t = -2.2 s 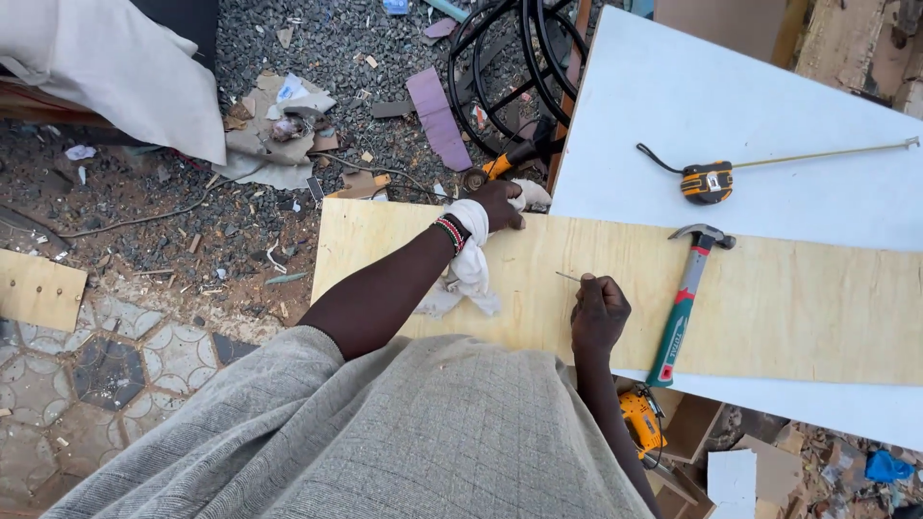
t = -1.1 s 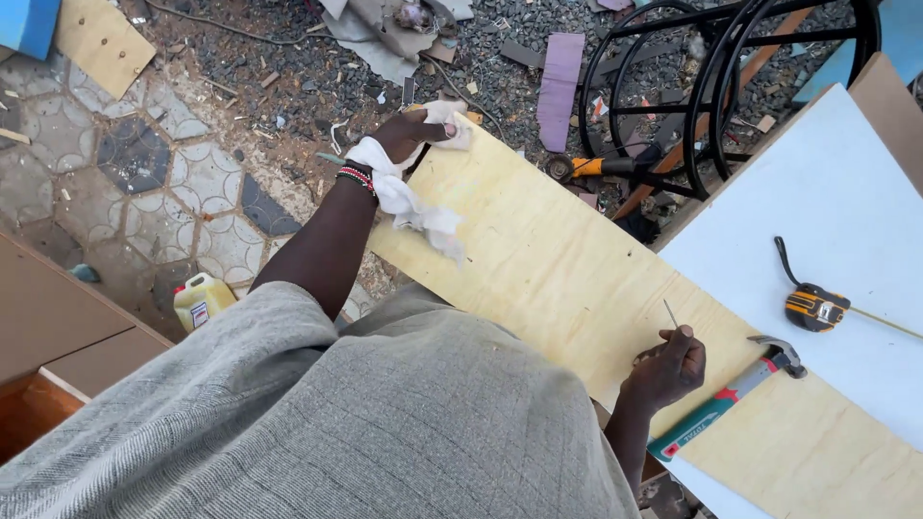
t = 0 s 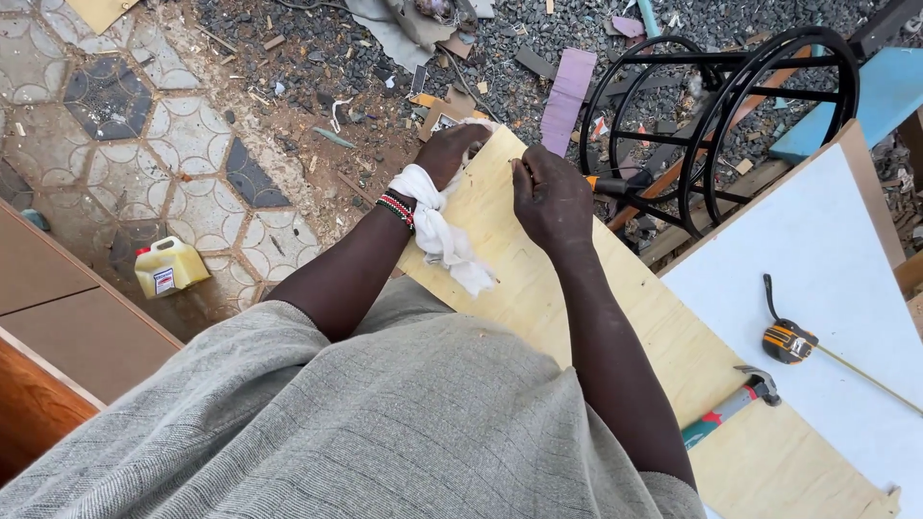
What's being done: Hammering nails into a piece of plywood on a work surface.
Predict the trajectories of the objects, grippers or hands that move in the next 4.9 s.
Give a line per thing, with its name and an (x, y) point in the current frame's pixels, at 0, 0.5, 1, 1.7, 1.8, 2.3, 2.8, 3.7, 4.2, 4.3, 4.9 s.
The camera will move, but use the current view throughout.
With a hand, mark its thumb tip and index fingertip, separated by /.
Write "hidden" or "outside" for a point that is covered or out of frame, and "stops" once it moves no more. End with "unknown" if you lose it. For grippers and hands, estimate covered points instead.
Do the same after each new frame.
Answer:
long plywood strip: (663, 339) (662, 336) (673, 330) (676, 347) (677, 350) (674, 350) (673, 343) (682, 344) (684, 338) (687, 340) (679, 333)
long metal nail: (515, 161) (523, 165) (531, 168) (531, 174) (527, 172) hidden hidden hidden hidden hidden hidden
left hand: (488, 127)/(491, 124) (518, 145)/(515, 124) (519, 145)/(516, 132) (511, 153)/(513, 144) (511, 157)/(513, 147) (521, 152)/(523, 142) (523, 148)/(524, 144) (535, 151)/(538, 136) (539, 156)/(534, 144) (536, 152)/(533, 139) (531, 161)/(530, 152)
right hand: (517, 160)/(526, 175) (516, 151)/(527, 164) (552, 171)/(555, 196) (543, 173)/(541, 205) (542, 166)/(543, 196) (516, 174)/(525, 185) (506, 188)/(526, 199) (533, 139)/(532, 153) (523, 175)/(532, 178) (531, 192)/(534, 192) (520, 195)/(532, 201)

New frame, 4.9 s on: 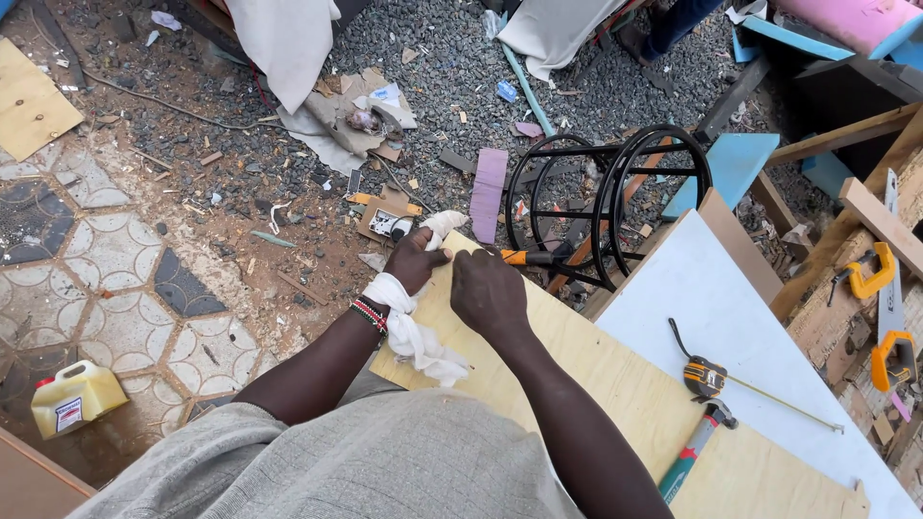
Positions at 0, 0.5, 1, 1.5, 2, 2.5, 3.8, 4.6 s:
long plywood strip: (613, 382) (618, 393) (624, 400) (627, 401) (619, 400) (639, 416) outside outside
long metal nail: hidden hidden hidden hidden (530, 296) (607, 357) outside (740, 503)
left hand: (461, 244)/(459, 236) (465, 243)/(461, 237) (463, 253)/(464, 240) (479, 251)/(479, 241) (473, 251)/(467, 242) (489, 242)/(468, 241) (625, 410)/(650, 402) outside/(686, 499)
right hand: (455, 274)/(467, 278) (448, 260)/(462, 269) (459, 246)/(468, 262) (488, 270)/(499, 291) (537, 297)/(532, 318) (607, 364)/(597, 382) outside (733, 508)/(731, 508)

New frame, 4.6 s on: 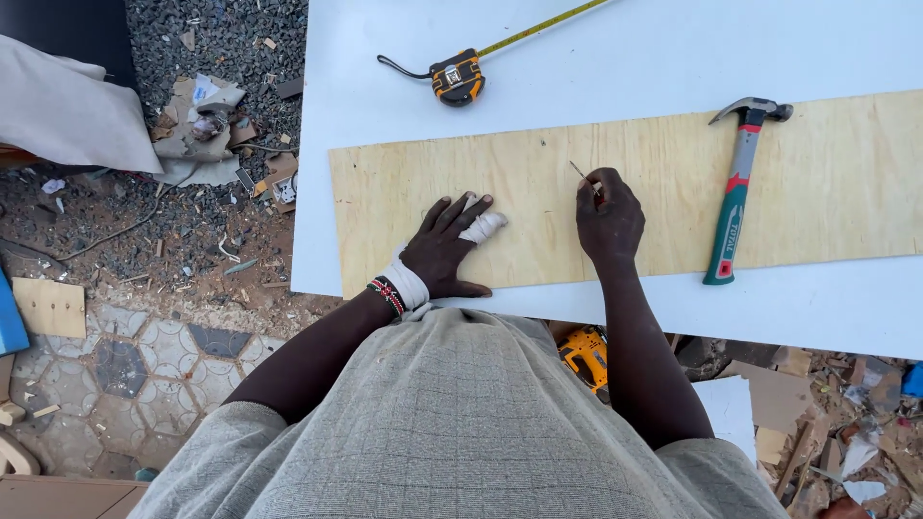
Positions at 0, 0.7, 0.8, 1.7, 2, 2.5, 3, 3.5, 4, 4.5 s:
long plywood strip: (635, 195) (627, 213) (628, 215) (630, 242) (640, 252) (602, 287) (593, 271) (611, 283) (617, 283) (734, 246)
claw hammer with green handle: (738, 185) (738, 185) (688, 207) (650, 58) stops
long metal nail: (580, 173) (548, 59) stops
left hand: (496, 300)/(501, 216) (441, 300)/(453, 222) (452, 300)/(456, 214) (508, 274)/(496, 193) (503, 277)/(496, 199) (482, 300)/(489, 213) (580, 210)/(574, 163) (584, 203)/(583, 191) (552, 197)/(564, 161) (543, 185)/(557, 155)
right hand: (587, 183)/(588, 185) (662, 221)/(706, 232) (660, 231)/(686, 243) (658, 238)/(638, 255) (680, 342)/(647, 349) (667, 361)/(635, 368) (675, 363)/(643, 380) (653, 393)/(666, 387) (595, 389)/(587, 392) (715, 381)/(699, 356)

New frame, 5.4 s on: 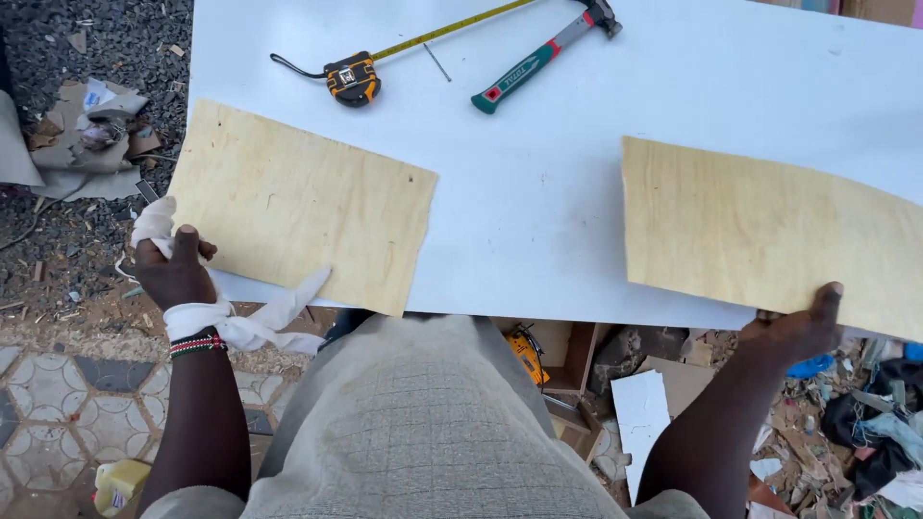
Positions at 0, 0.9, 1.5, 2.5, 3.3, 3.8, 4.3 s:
long plywood strip: (779, 238) (777, 142) stops
short plywood piece: (303, 206) (305, 195) (280, 178) (280, 180) (283, 143) (373, 171) (397, 164)
orange and black tape measure: (352, 79) (352, 79) (352, 79) (360, 71) (635, 231) (719, 215) (724, 208)
long metal nail: (437, 62) (437, 62) (447, 63) (367, 24) (680, 212) (787, 212) (596, 192)
left hand: (187, 227)/(168, 205) (413, 238)/(321, 188) (372, 244)/(293, 173) (236, 225)/(202, 238) (218, 194)/(212, 170) (390, 271)/(397, 259) (451, 225)/(424, 170)
right hand: (832, 283)/(826, 292) (501, 133)/(487, 122) (454, 75)/(466, 64) (329, 106)/(373, 52) (593, 241)/(657, 224) (697, 216)/(762, 205) (584, 220)/(581, 195)

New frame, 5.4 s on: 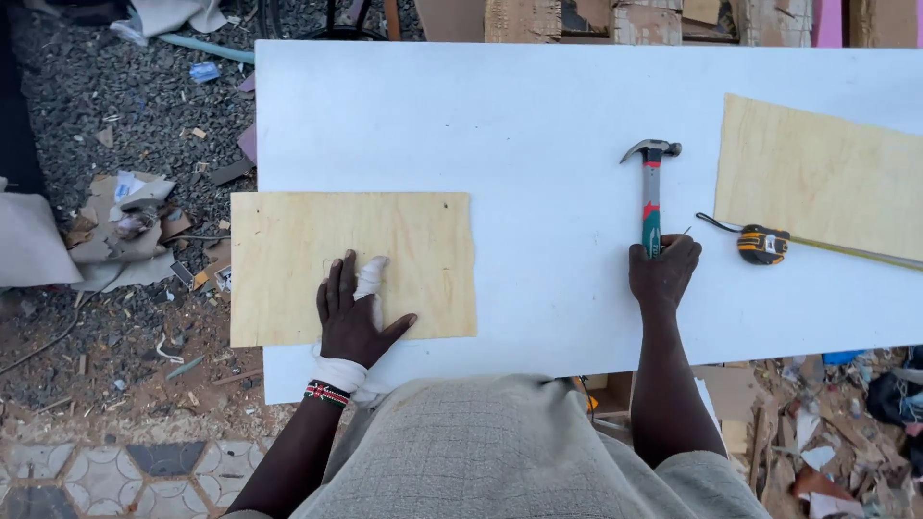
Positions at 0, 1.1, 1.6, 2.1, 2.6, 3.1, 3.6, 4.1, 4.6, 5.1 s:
claw hammer with green handle: (652, 202) (701, 282) stops
orange and black tape measure: (761, 245) (770, 251) (802, 297) (577, 306) (527, 273) (534, 399) (532, 417) (527, 416) (529, 431) (537, 411)
long metal nail: (687, 231) (732, 275) stops
left hand: (417, 320)/(379, 258) (400, 294)/(396, 272) (509, 296)/(499, 281) (535, 325)/(509, 312) (443, 291)/(437, 265) (422, 287)/(440, 270) stops
right hand: (641, 254)/(664, 244) (747, 245)/(794, 249) (758, 289)/(827, 281) (572, 326)/(571, 283) (536, 299)/(519, 258) (541, 413)/(526, 382) (531, 437)/(521, 404) (525, 443)/(524, 399) (513, 449)/(544, 424) (546, 392)/(554, 393)

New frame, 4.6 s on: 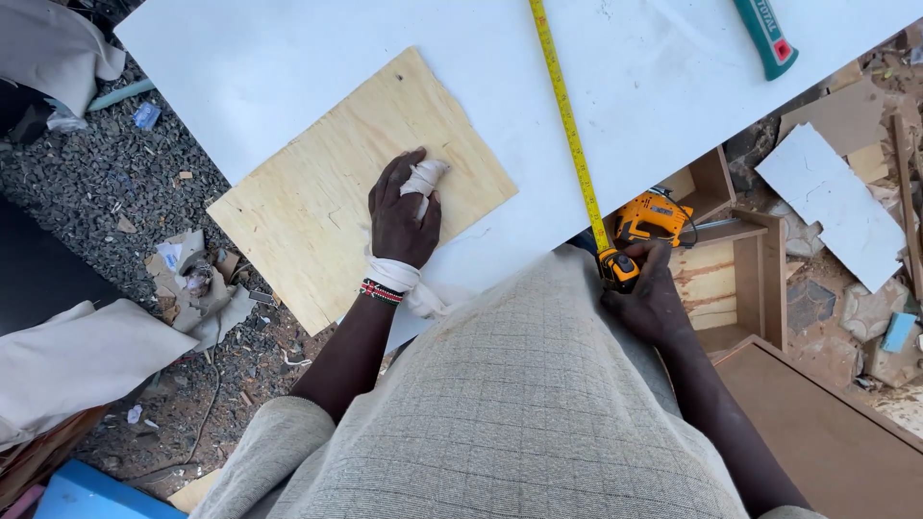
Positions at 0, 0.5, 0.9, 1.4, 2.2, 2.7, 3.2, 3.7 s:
short plywood piece: (361, 187) (361, 187) (361, 187) (374, 193) (376, 192) (375, 193) (391, 175) (478, 147)
orange and black tape measure: (619, 270) (617, 246) (698, 192) outside outside stops
left hand: (435, 192)/(440, 164) (439, 193)/(440, 162) (428, 173)/(418, 166) (452, 166)/(409, 177) (507, 168)/(411, 188) (507, 164)/(415, 190) (523, 170)/(433, 180) (515, 211)/(466, 128)
right hand: (610, 293)/(632, 254) (619, 222)/(629, 218) (677, 183)/(684, 178) outside outside outside outside outside

